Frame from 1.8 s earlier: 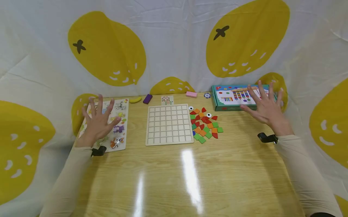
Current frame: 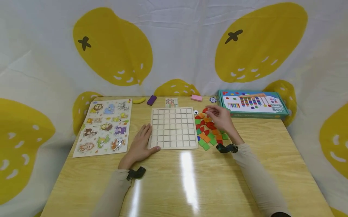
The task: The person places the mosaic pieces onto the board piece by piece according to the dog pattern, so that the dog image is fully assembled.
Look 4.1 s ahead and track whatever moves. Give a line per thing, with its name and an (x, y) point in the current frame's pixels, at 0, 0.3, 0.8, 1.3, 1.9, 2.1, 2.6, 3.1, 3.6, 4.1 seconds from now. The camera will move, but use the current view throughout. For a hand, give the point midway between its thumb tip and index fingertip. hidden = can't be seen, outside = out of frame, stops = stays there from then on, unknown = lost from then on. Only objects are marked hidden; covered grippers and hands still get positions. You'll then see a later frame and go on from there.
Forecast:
red quarter-circle tile: (206, 110) (173, 108) (161, 111) stops
orange square tile: (202, 115) (202, 115) (202, 115) (202, 115) (201, 115) (202, 115) (176, 105) (166, 111) stops
right hand: (205, 110) (172, 108) (160, 111) (175, 107) (202, 115) (202, 113) (175, 105) (165, 112) (182, 108) (208, 114)

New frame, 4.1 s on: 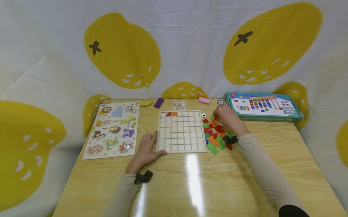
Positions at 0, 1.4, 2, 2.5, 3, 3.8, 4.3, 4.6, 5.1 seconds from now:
red quarter-circle tile: (216, 117) (184, 111) (180, 113) stops
red quarter-circle tile: (206, 121) (206, 121) (206, 121) (206, 121) (206, 121) (207, 115) (180, 112) (166, 115) (162, 119)
right hand: (216, 117) (184, 110) (179, 113) (186, 111) (208, 119) (206, 114) (180, 112) (165, 114) (162, 119)

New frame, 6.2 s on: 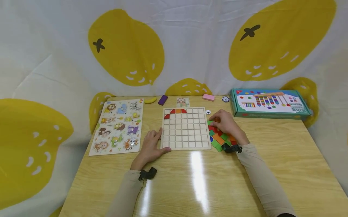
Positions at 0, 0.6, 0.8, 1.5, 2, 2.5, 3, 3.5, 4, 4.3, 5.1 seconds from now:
green square tile: (210, 122) (196, 112) (178, 114) (167, 121) stops
red quarter-circle tile: (215, 124) (215, 124) (215, 124) (215, 124) (215, 124) (216, 124) (215, 122) (200, 116) (182, 118) (176, 122) (166, 126)
right hand: (210, 122) (196, 113) (178, 114) (165, 122) (185, 120) (216, 124) (216, 122) (199, 116) (180, 119) (174, 124) (167, 125)

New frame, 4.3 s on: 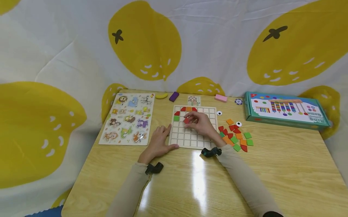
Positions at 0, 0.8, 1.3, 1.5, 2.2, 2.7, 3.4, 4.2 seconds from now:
red quarter-circle tile: (186, 121) (177, 123) stops
round eye tile: (239, 124) (239, 124) (239, 124) (239, 124) (240, 124) (238, 123) (206, 105) (185, 113)
right hand: (184, 122) (177, 123) (175, 123) (176, 123) (239, 122) (238, 123) (206, 105) (184, 110)

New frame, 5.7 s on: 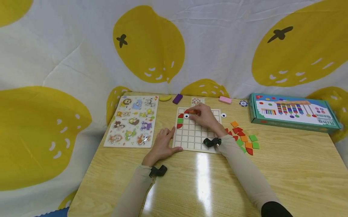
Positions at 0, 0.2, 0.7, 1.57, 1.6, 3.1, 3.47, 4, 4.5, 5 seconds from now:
round eye tile: (223, 115) (224, 115) (224, 115) (199, 116) stops
red triangle tile: (239, 130) (239, 130) (239, 130) (239, 130) (239, 130) (240, 131) (238, 129) (235, 124) (204, 114) (193, 117)
right hand: (190, 113) (207, 110) (224, 115) (199, 116) (198, 116) (241, 132) (238, 131) (236, 125) (205, 114) (191, 117)

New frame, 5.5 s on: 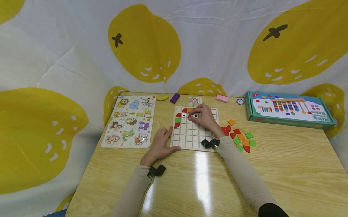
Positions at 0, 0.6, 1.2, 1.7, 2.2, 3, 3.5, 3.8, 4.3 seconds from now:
red quarter-circle tile: (228, 128) (230, 129) (231, 130) (229, 122) (199, 118) (195, 121) stops
red quarter-circle tile: (237, 131) (237, 131) (237, 131) (237, 131) (237, 131) (237, 131) (237, 131) (237, 132) (216, 119)
right hand: (189, 117) (223, 122) (232, 131) (228, 121) (198, 118) (197, 121) (237, 129) (238, 132) (217, 120)

